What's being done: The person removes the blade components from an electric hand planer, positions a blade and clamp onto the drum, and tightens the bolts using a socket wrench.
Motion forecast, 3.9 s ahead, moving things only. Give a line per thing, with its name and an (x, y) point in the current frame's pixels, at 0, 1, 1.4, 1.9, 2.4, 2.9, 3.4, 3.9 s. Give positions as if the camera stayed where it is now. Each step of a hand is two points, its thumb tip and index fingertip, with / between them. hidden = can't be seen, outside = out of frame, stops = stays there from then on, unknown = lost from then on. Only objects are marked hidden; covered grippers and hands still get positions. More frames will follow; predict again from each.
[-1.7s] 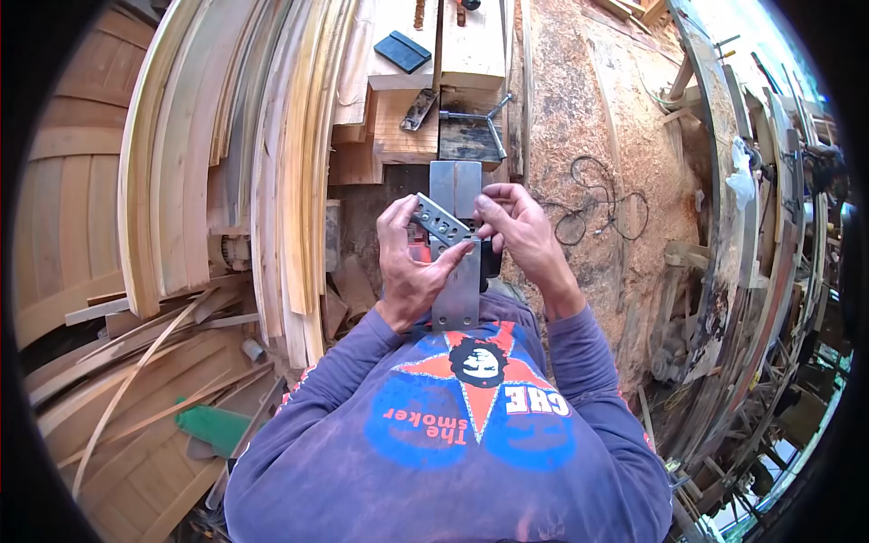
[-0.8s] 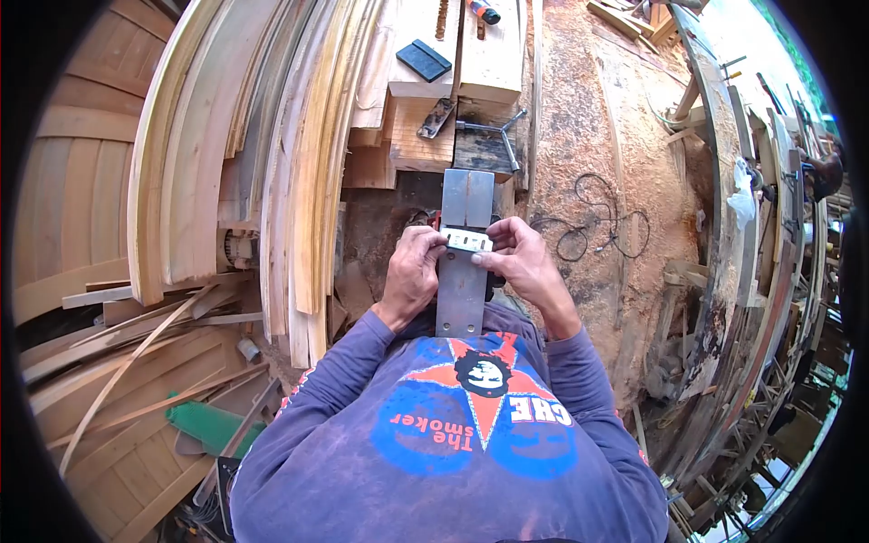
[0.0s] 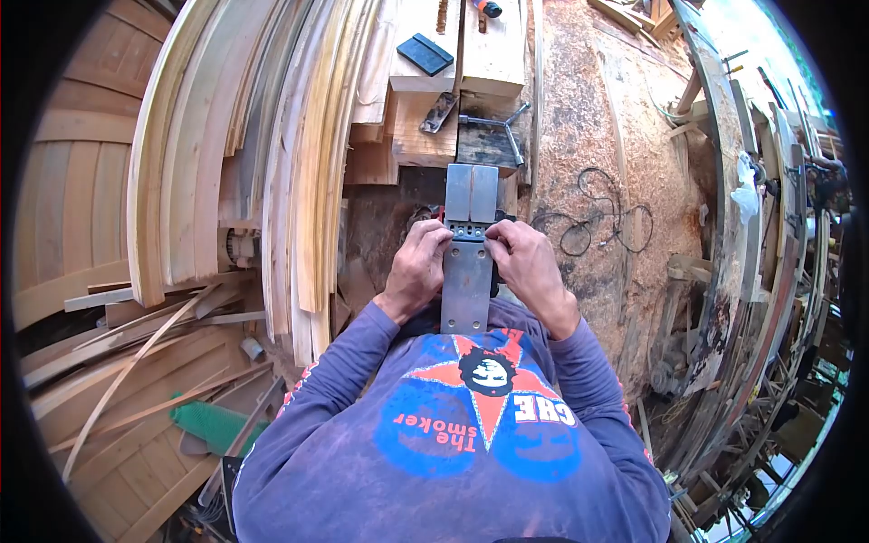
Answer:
left hand: (448, 242)/(450, 234) (458, 231)/(443, 205) (451, 230)/(445, 208) (452, 233)/(445, 209) (432, 215)/(421, 197) (424, 134)/(422, 116) (417, 116)/(413, 106) (419, 118)/(417, 105)
right hand: (491, 241)/(494, 235) (490, 231)/(502, 226) (508, 233)/(528, 225) (497, 208)/(517, 203) (464, 112)/(434, 103) (451, 117)/(431, 106) (444, 117)/(457, 91) (443, 123)/(454, 112)

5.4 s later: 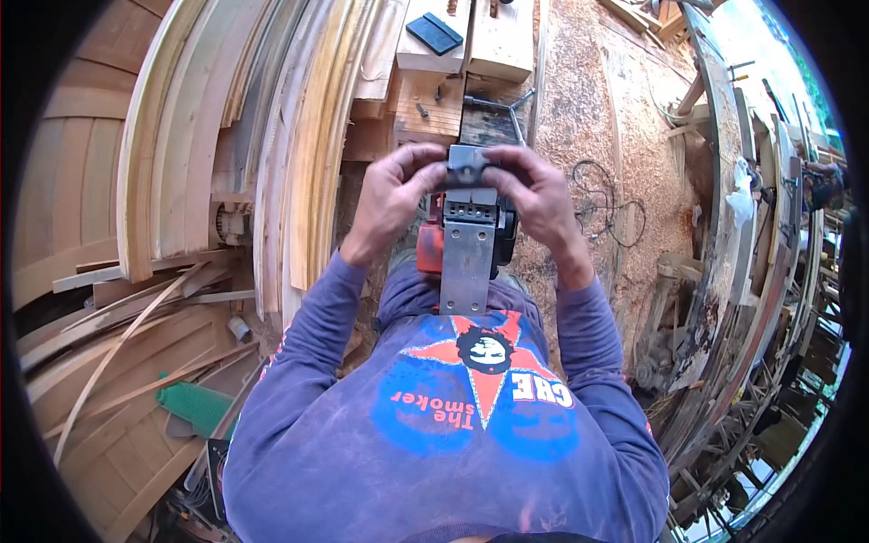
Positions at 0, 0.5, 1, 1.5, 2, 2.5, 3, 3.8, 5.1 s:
dark metal blade clamp plate: (464, 174) (472, 203) (471, 210) (470, 215) (469, 214) (471, 214) (471, 214) (471, 214) hidden
left hand: (441, 166)/(445, 155) (450, 202)/(451, 189) (443, 206)/(444, 195) (442, 212)/(445, 202) (446, 208)/(445, 200) (418, 154)/(413, 142) (423, 135)/(426, 125) (455, 206)/(453, 201) (452, 215)/(455, 204)
right hand: (487, 176)/(484, 154) (496, 210)/(502, 192) (496, 217)/(500, 204) (496, 219)/(501, 208) (497, 214)/(503, 213) (501, 164)/(502, 157) (447, 101)/(441, 97) (500, 208)/(494, 193) (478, 216)/(481, 209)

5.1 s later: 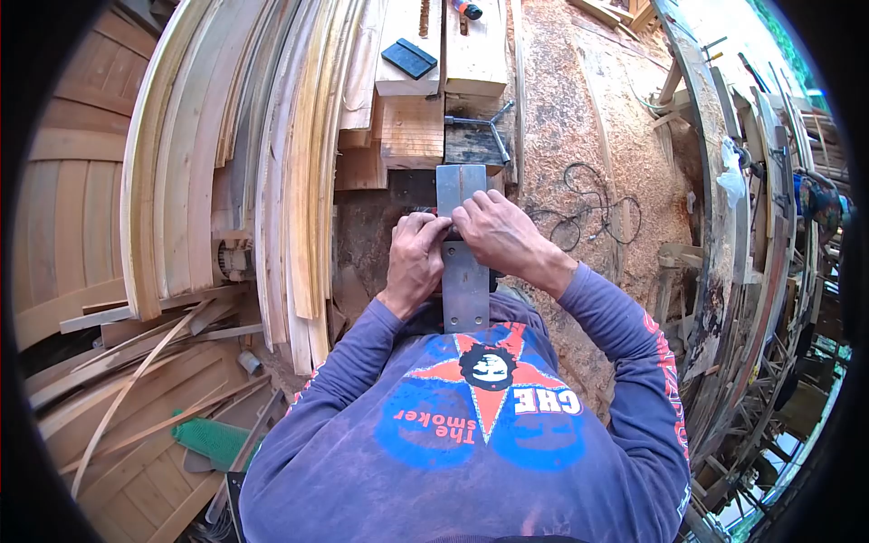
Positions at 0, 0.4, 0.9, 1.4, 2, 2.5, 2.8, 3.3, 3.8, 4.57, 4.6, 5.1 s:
right hand: (470, 232)/(472, 225) (467, 222)/(473, 212) (459, 236)/(467, 222) (465, 239)/(469, 221) (464, 246)/(455, 219) (453, 242)/(458, 225) (453, 253)/(463, 227) (468, 232)/(462, 221) (463, 239)/(467, 227) (458, 242)/(465, 222) (459, 243)/(466, 222) (465, 239)/(463, 228)

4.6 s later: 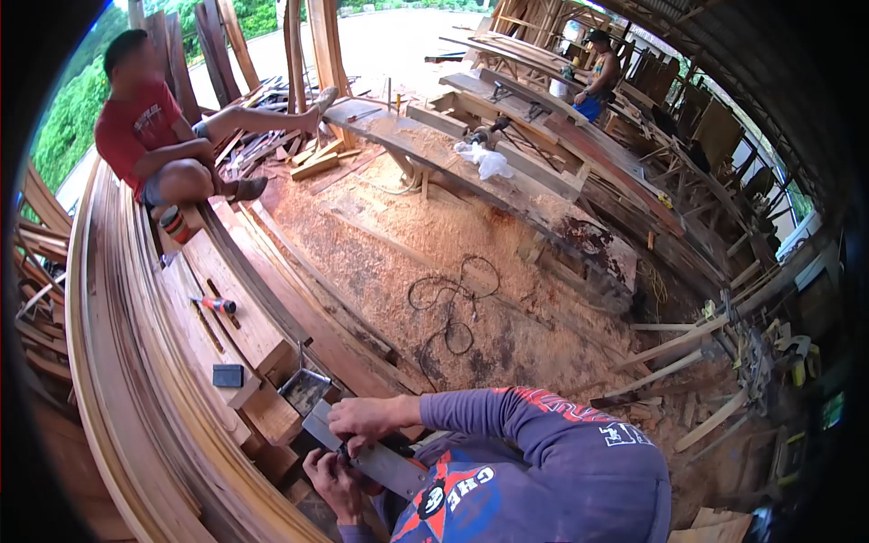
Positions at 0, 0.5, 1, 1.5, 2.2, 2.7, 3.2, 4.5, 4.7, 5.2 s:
left hand: (340, 459)/(334, 459) (341, 454)/(337, 451) (343, 452)/(334, 450) (343, 454)/(336, 452) (346, 454)/(337, 451) (347, 454)/(338, 453) (339, 455)/(333, 453) (348, 447)/(342, 441) (344, 449)/(345, 441) (332, 450)/(329, 441)
right hand: (355, 451)/(345, 438) (355, 446)/(347, 442) (355, 443)/(344, 439) (340, 437)/(337, 430) (269, 388)/(274, 381) (360, 435)/(355, 431) (358, 442)/(363, 429) (363, 441)/(345, 434) (363, 438)/(359, 429) (359, 442)/(355, 429)

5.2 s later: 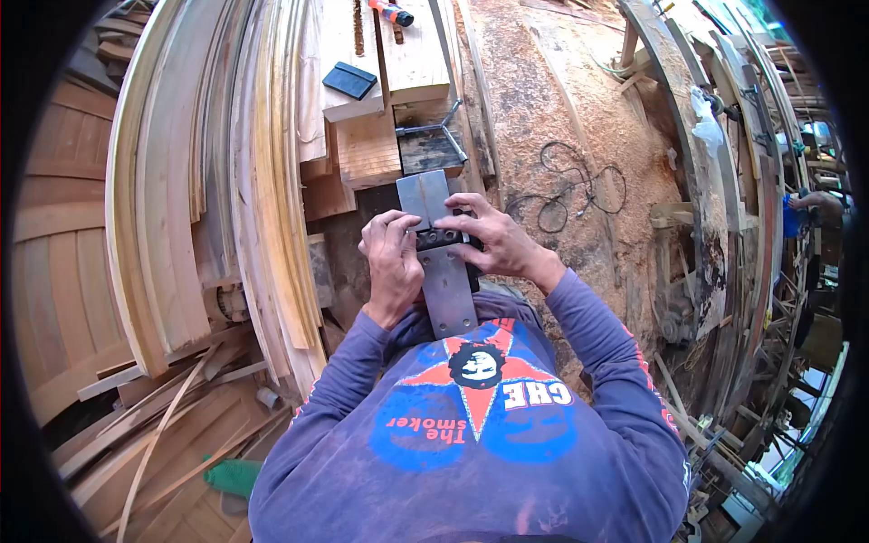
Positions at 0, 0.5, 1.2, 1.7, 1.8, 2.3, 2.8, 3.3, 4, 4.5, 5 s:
left hand: (411, 234)/(417, 222) (425, 231)/(427, 220) (421, 232)/(419, 219) (431, 240)/(428, 231) (429, 243)/(429, 233) (431, 243)/(433, 230) (430, 240)/(430, 229) (422, 244)/(427, 222) (415, 244)/(406, 238) (417, 241)/(414, 233) (424, 243)/(416, 237)

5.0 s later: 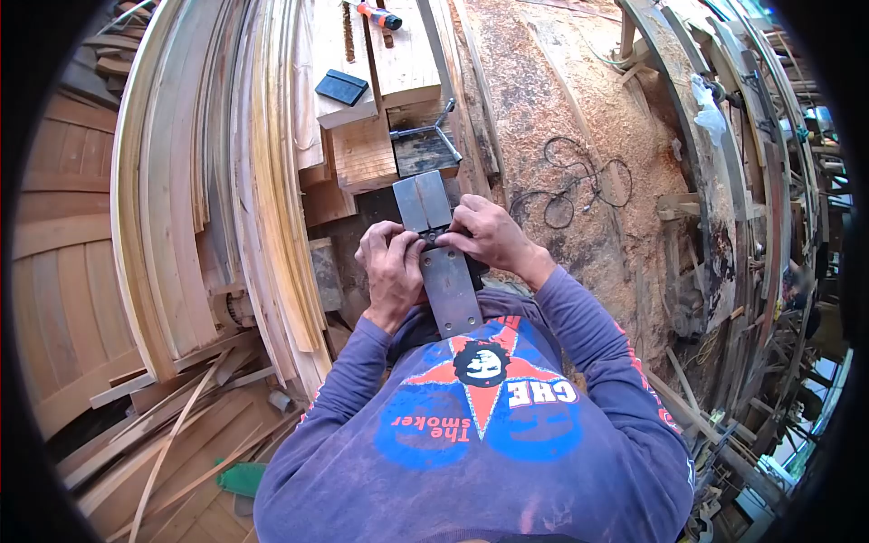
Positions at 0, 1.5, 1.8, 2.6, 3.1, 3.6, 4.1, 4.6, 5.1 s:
left hand: (422, 245)/(413, 239) (417, 248)/(416, 241) (409, 253)/(416, 237) (415, 248)/(414, 237) (415, 248)/(416, 235) (409, 250)/(416, 240) (401, 247)/(410, 237) (405, 242)/(406, 234) (412, 245)/(413, 235)
right hand: (448, 241)/(454, 228) (447, 244)/(451, 227) (448, 243)/(448, 229) (449, 238)/(452, 227) (451, 238)/(450, 226) (447, 238)/(441, 229) (434, 250)/(438, 236) (437, 240)/(435, 230) (435, 249)/(440, 235)

